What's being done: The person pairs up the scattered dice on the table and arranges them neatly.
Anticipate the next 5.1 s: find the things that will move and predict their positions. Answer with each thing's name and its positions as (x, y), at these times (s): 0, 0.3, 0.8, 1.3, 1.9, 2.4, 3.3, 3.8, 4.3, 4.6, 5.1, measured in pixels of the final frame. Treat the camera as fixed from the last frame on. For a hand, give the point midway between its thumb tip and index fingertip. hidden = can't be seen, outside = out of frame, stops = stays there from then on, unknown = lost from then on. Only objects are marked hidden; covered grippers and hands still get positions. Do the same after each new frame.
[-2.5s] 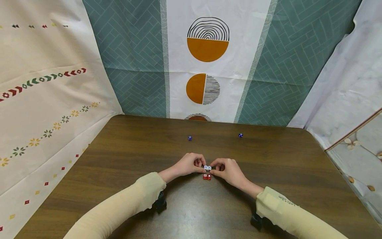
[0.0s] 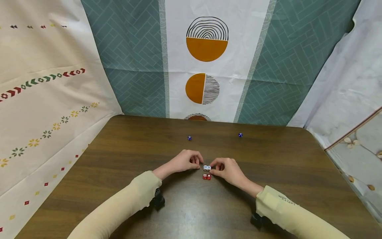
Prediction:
blue die: (189, 138) (189, 138) (190, 138) (190, 139) (193, 144) (195, 149) (202, 156) (205, 159) stops
left hand: (200, 165) (192, 150) (188, 138) (188, 140) (191, 145) (193, 150) (199, 156) (203, 160) stops

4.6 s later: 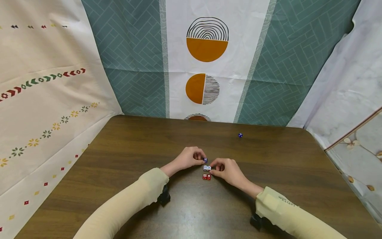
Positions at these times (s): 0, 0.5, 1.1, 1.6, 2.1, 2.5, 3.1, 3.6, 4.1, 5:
blue die: (241, 135) (241, 135) (241, 135) (241, 135) (241, 135) (240, 135) (240, 135) (238, 137) (234, 141) (222, 150)
right hand: (208, 171) (208, 171) (208, 171) (209, 171) (218, 160) (231, 143) (238, 135) (237, 137) (233, 140) (221, 149)

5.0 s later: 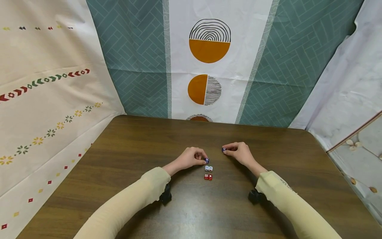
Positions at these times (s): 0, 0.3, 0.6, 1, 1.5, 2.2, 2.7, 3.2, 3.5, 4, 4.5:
blue die: (224, 150) (220, 153) (217, 156) (213, 159) (211, 160) (211, 161) (210, 161) (211, 161) (211, 161) (211, 161) hidden
right hand: (222, 150) (218, 153) (215, 156) (211, 159) stops

